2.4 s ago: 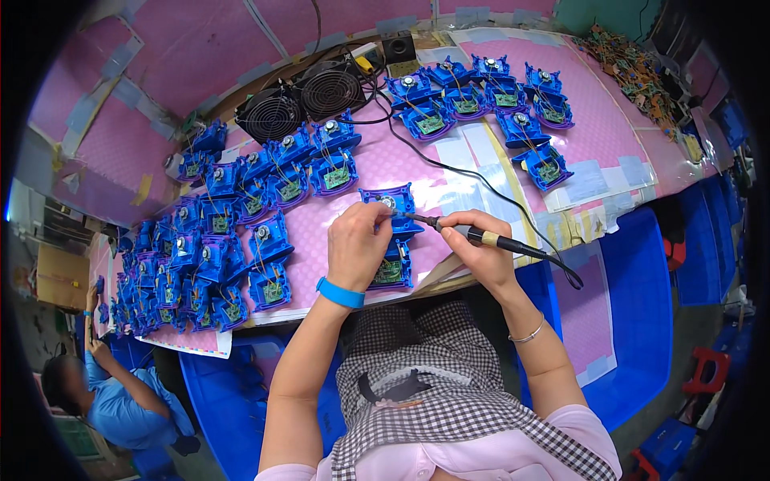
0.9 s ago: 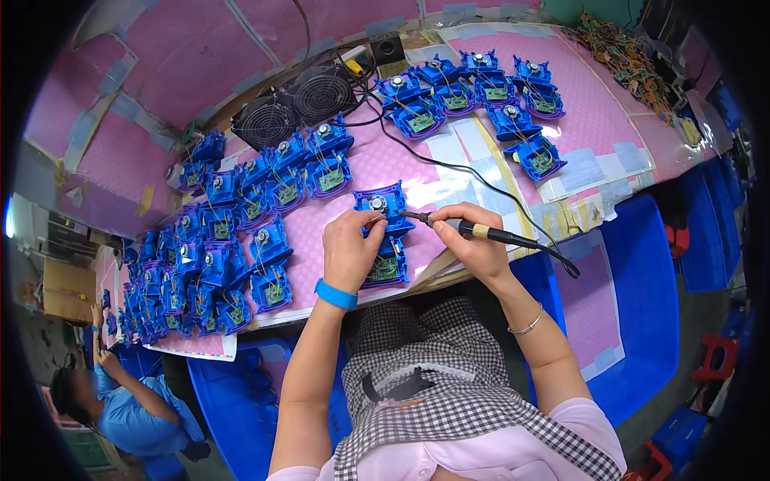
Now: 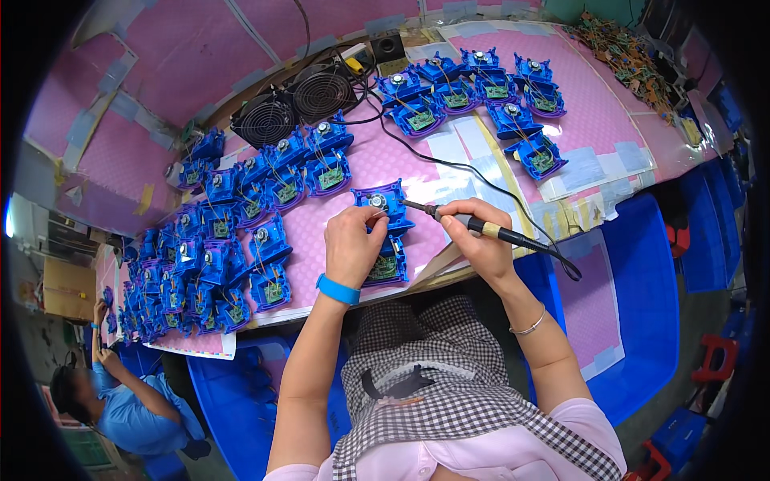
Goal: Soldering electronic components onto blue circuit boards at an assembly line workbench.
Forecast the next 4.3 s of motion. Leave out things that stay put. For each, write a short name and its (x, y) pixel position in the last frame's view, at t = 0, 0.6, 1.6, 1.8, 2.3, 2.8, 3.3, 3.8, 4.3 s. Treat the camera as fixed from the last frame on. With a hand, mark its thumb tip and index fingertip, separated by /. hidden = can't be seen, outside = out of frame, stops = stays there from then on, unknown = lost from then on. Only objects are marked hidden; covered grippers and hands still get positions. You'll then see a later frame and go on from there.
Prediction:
soldering iron: (484, 227) (487, 225) (476, 234) (476, 234) (470, 234) (470, 233) (482, 229) (505, 211) (527, 207)
blue toy housing with speaker and circuit board: (385, 233) (385, 234) (380, 235) (380, 235) (380, 235) (380, 235) (380, 235) (386, 221) (257, 240)
left hand: (382, 220)/(378, 216) (383, 220)/(379, 215) (340, 232)/(335, 240) (345, 230)/(339, 236) (370, 219)/(368, 214) (371, 220)/(369, 216) (373, 221)/(370, 217) (412, 235)/(393, 240) (262, 241)/(252, 240)
right hand: (445, 220)/(444, 208) (453, 219)/(452, 207) (439, 227)/(440, 214) (439, 228)/(438, 214) (427, 229)/(426, 217) (427, 227)/(427, 215) (448, 220)/(447, 207) (485, 206)/(482, 190) (513, 199)/(509, 184)

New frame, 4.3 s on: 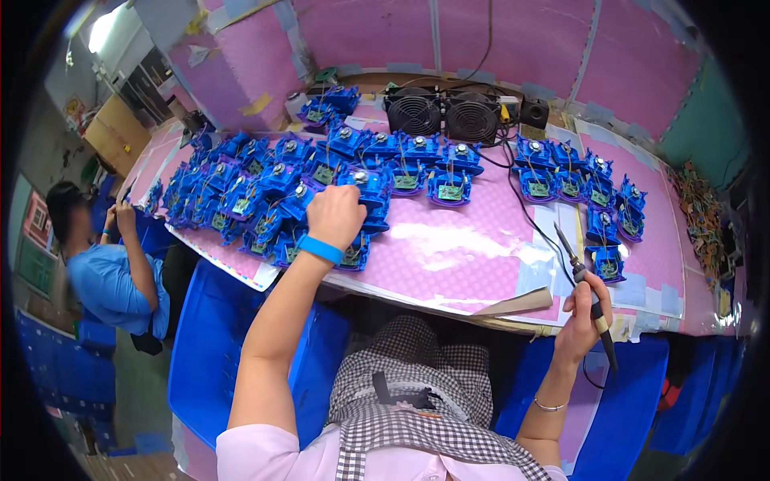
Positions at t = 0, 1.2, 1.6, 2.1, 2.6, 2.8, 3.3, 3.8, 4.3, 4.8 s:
soldering iron: (588, 295) (590, 256) (566, 254) (571, 262) (508, 246) (503, 251) (470, 296) (514, 260) (552, 300) (529, 299)
blue toy housing with speaker and circuit board: hidden hidden (266, 329) (370, 306) (483, 254) (473, 252) (473, 254) (467, 254) stops
thin solder wire: hidden hidden hidden hidden (419, 322) (432, 325) (398, 328) (393, 335) (410, 316) (432, 324)
left hand: (362, 205)/(352, 199) (258, 294)/(255, 296) (273, 327)/(269, 330) (345, 316)/(345, 286) (436, 212)/(435, 228) (473, 207)/(464, 224) (408, 261)/(409, 279) (434, 278)/(412, 285) (419, 233)/(426, 226) (451, 242)/(453, 238)
right hand: (582, 284)/(584, 271) (578, 226)/(583, 217) (559, 229)/(560, 221) (553, 230)/(552, 231) (480, 254)/(503, 244) (479, 256)/(496, 244) (450, 298)/(460, 300) (497, 257)/(500, 255) (539, 280)/(542, 271) (508, 277)/(508, 267)

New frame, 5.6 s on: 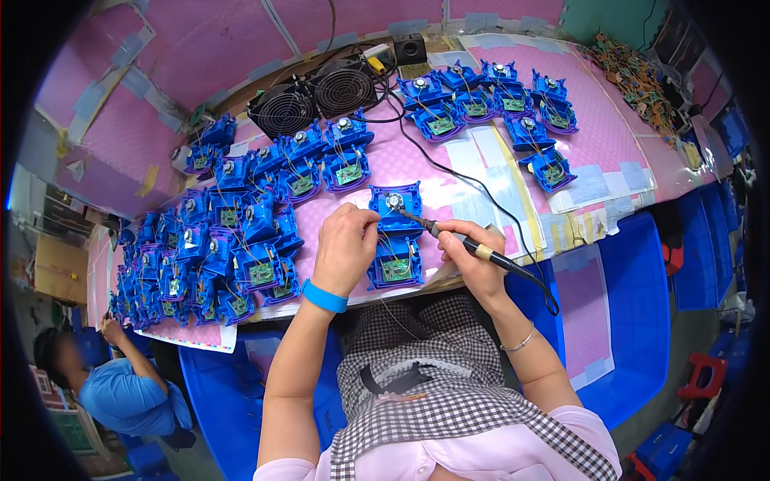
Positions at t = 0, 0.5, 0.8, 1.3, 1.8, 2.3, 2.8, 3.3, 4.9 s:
soldering iron: (476, 248) (488, 244) (488, 240) (485, 242) (486, 242) (492, 241) (486, 240) stops
left hand: (372, 224)/(375, 218) (378, 225)/(380, 215) (390, 223)/(392, 210) (395, 219)/(398, 205) (343, 212)/(346, 203) (331, 225)/(331, 220) (372, 216)/(367, 209) (398, 221)/(395, 216) (399, 218)/(396, 214)
right hand: (443, 237)/(439, 226) (456, 230)/(453, 220) stops

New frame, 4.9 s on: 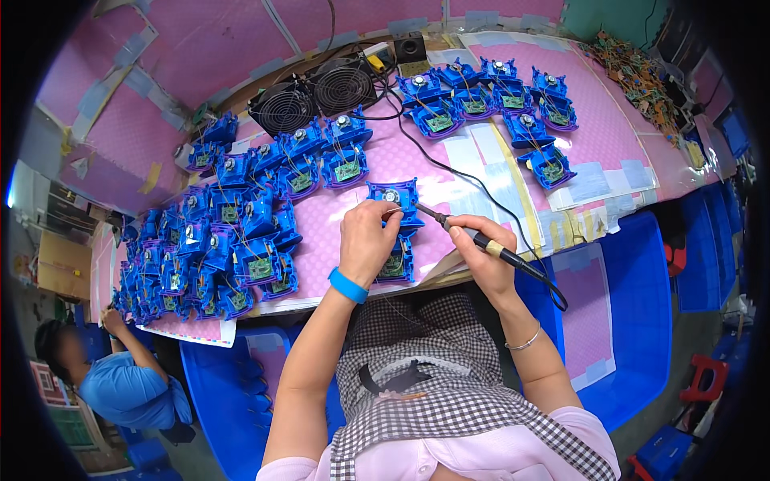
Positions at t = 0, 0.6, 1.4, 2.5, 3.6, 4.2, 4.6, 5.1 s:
soldering iron: (485, 242) (486, 242) (487, 240) (476, 242) (474, 239) (502, 232) (537, 217) (512, 191)
left hand: (397, 214)/(394, 210) (398, 214)/(394, 210) (372, 211)/(369, 204) (381, 212)/(378, 207) (386, 210)/(382, 208) (387, 210)/(382, 207) (382, 217)/(375, 211) (403, 239)/(399, 237)
right hand: (454, 230)/(452, 219) (455, 231)/(453, 220) (456, 229)/(459, 213) (440, 233)/(439, 222) (437, 230)/(437, 219) (475, 216)/(474, 205) (529, 198)/(523, 186) (503, 177)/(492, 167)

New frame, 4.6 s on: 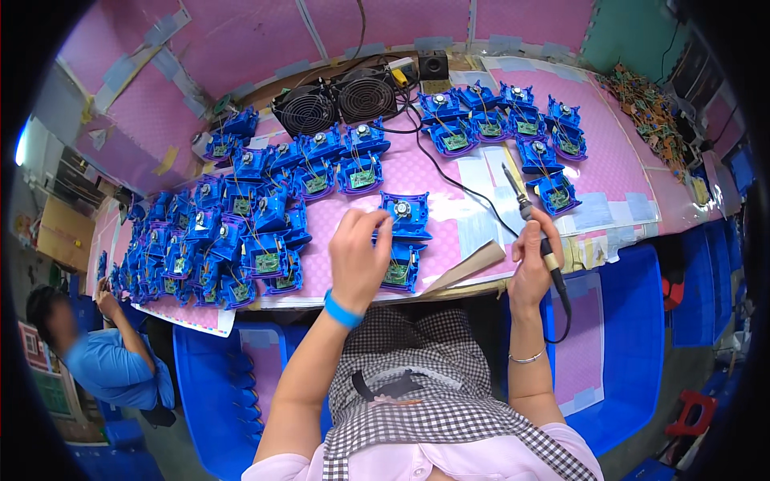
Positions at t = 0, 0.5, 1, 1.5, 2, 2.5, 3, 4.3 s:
soldering iron: (540, 240) (519, 213) (514, 222) (515, 224) (461, 212) (467, 207) (487, 224) (434, 227)
blue toy housing with speaker and circuit board: (402, 240) (394, 237) (166, 228) (192, 196) hidden hidden hidden hidden
blue toy housing with speaker and circuit board: hidden hidden hidden hidden hidden (244, 360) (257, 378) (398, 239)
thin solder wire: hidden hidden (273, 328) (244, 375) (224, 411) (330, 414) hidden hidden
left hand: (392, 226)/(386, 220) (409, 250)/(406, 247) (168, 223)/(172, 223) (189, 183)/(191, 185) (143, 399)/(163, 413) (249, 364)/(244, 365) (258, 361)/(255, 364) (396, 199)/(391, 211)
right hand: (534, 221)/(529, 210) (511, 199)/(502, 188) (507, 209)/(498, 200) (508, 216)/(500, 209) (437, 195)/(433, 188) (439, 179)/(442, 166) (475, 210)/(476, 195) (405, 252)/(423, 234)

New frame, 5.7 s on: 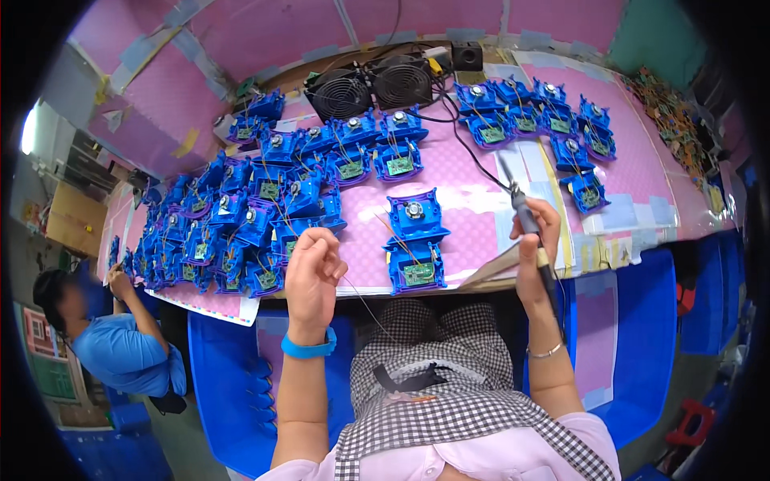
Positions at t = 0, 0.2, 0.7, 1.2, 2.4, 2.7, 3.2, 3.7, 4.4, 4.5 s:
soldering iron: (532, 231) (518, 241) (523, 227) (527, 230) (538, 232) (530, 234) (530, 231) (530, 230) (498, 251) (496, 250)
blue toy housing with speaker and circuit board: (300, 219) (300, 219) (300, 219) (307, 220) (342, 334) (306, 350) (306, 350) (306, 350) hidden hidden
blue toy housing with speaker and circuit board: (214, 230) (214, 230) (214, 230) (214, 230) (214, 230) (214, 230) (229, 222) (214, 231) hidden hidden
thin solder wire: (366, 305) (381, 309) (418, 317) (418, 317) (418, 317) (418, 317) (418, 317) (418, 317) hidden hidden
left hand: (330, 240)/(334, 242) (386, 252)/(390, 250) (344, 228)/(331, 223) (317, 210)/(309, 211) (342, 345)/(343, 347) (217, 310)/(222, 318) (238, 228)/(233, 220) (222, 235)/(214, 233) (439, 282)/(444, 274) (413, 270)/(423, 269)
right hand: (529, 235)/(520, 208) (522, 247)/(507, 228) (488, 227)/(507, 216) (500, 227)/(513, 220) (519, 228)/(530, 222) (507, 231)/(520, 228) (508, 227)/(519, 223) (507, 225)/(519, 222) (462, 255)/(485, 245) (464, 253)/(481, 241)

